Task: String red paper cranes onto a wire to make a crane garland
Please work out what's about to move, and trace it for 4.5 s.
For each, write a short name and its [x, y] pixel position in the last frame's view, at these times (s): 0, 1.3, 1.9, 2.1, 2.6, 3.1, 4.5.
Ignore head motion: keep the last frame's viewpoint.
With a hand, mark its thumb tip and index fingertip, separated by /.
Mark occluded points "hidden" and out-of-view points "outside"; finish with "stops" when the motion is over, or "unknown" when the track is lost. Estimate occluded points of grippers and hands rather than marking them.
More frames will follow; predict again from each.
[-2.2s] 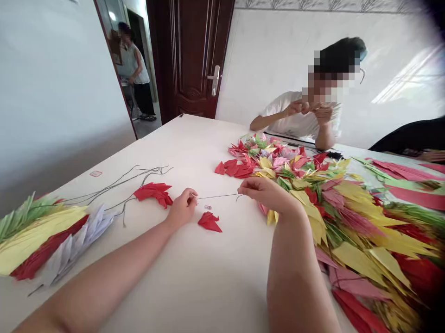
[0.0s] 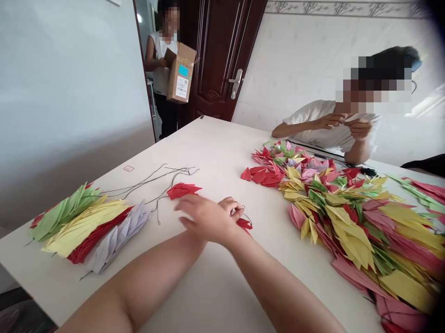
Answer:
left hand: [245, 209]/[243, 215] [239, 201]/[240, 200] [238, 197]/[237, 200] [237, 196]/[237, 199] [238, 195]/[237, 200] [236, 195]/[234, 197] [243, 203]/[241, 207]
right hand: [190, 213]/[183, 211] [245, 194]/[244, 194] [247, 202]/[245, 202] [249, 201]/[246, 200] [247, 204]/[245, 203] stops

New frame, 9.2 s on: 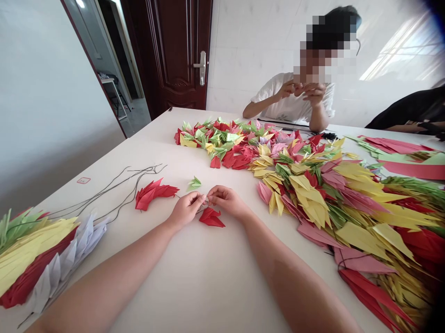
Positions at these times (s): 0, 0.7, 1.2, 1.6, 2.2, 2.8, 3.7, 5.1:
thin dark garland wire: [206, 203] [205, 202] [206, 201] [205, 199] [205, 198] [207, 200] [206, 193] [209, 197]
left hand: [207, 195]/[203, 205] [204, 193]/[203, 204] [203, 194]/[204, 204] [204, 194]/[204, 205] [201, 191]/[202, 200] [209, 198]/[205, 203] [201, 191]/[200, 205] [205, 194]/[205, 187]
right hand: [207, 197]/[208, 198] [209, 195]/[209, 195] [211, 194]/[211, 193] [211, 193]/[211, 191] [210, 193]/[211, 192] [209, 196]/[209, 196] [225, 182]/[225, 184] [222, 182]/[216, 180]

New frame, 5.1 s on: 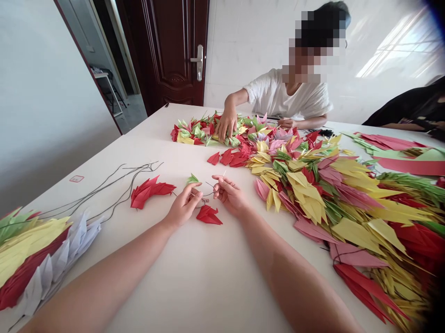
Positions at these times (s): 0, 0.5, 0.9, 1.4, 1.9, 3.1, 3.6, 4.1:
left hand: [202, 191]/[202, 185] [204, 194]/[206, 198] [208, 198]/[206, 200] [208, 199]/[204, 204] [208, 197]/[204, 197] [209, 200]/[205, 204] stops
right hand: [220, 179]/[213, 178] [211, 185]/[205, 185] stops

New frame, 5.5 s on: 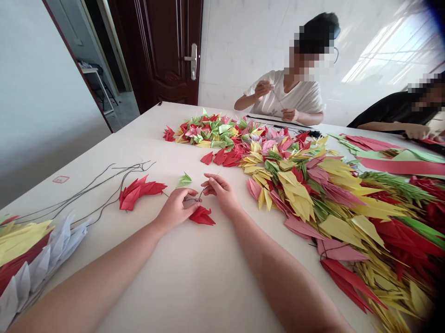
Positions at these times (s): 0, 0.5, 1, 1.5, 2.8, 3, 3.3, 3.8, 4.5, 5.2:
thin dark garland wire: [199, 196] [198, 200] [197, 194] [197, 193] [217, 200] [220, 199] [203, 210] [198, 209] [192, 208] [191, 209]
red paper crane: [202, 216] [202, 216] [202, 216] [202, 216] [211, 226] [204, 218] [188, 188] [191, 184] [184, 178] [186, 179]
left hand: [200, 203]/[198, 195] [199, 198]/[198, 199] [198, 195]/[199, 202] [194, 192]/[191, 207] [211, 227]/[208, 211] [200, 198]/[200, 210] [189, 179]/[188, 179] [181, 180]/[182, 175] [183, 176]/[186, 181] [184, 177]/[186, 182]
right hand: [209, 178]/[204, 175] [202, 182]/[195, 181] [206, 179]/[199, 179] [215, 174]/[212, 176] [235, 155]/[227, 156] [232, 157]/[223, 158] [201, 180]/[193, 178] unknown

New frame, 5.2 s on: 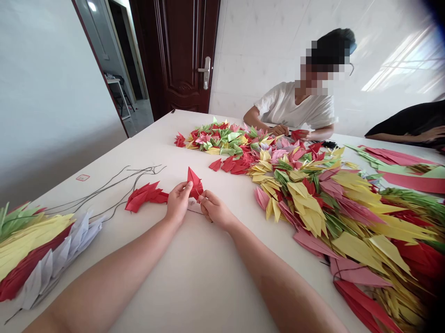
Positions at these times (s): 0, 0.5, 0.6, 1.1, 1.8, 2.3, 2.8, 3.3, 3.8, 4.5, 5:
thin dark garland wire: [197, 213] [202, 212] [203, 212] [204, 213] [209, 215] [209, 216] [207, 215] stops
red paper crane: [195, 184] [202, 185] [203, 184] [204, 186] [211, 192] [209, 189] [208, 193] [194, 187] [192, 187] [199, 188] [198, 186]
left hand: [192, 181]/[194, 186] [203, 192]/[205, 190] [204, 193]/[207, 190] [205, 194]/[207, 191] [207, 199]/[212, 194] [208, 198]/[213, 194] [206, 194]/[200, 194] [191, 187]/[191, 189] [191, 185]/[191, 187] [201, 187]/[200, 189] [200, 188]/[200, 187]
right hand: [198, 196]/[201, 202] [206, 190]/[210, 195] [210, 190]/[213, 193] [213, 191]/[217, 195] [217, 188]/[222, 197] [218, 187]/[222, 198] [221, 182]/[217, 194] [212, 192]/[212, 189] [207, 192]/[208, 190] [209, 189]/[212, 190] [212, 188]/[214, 190]

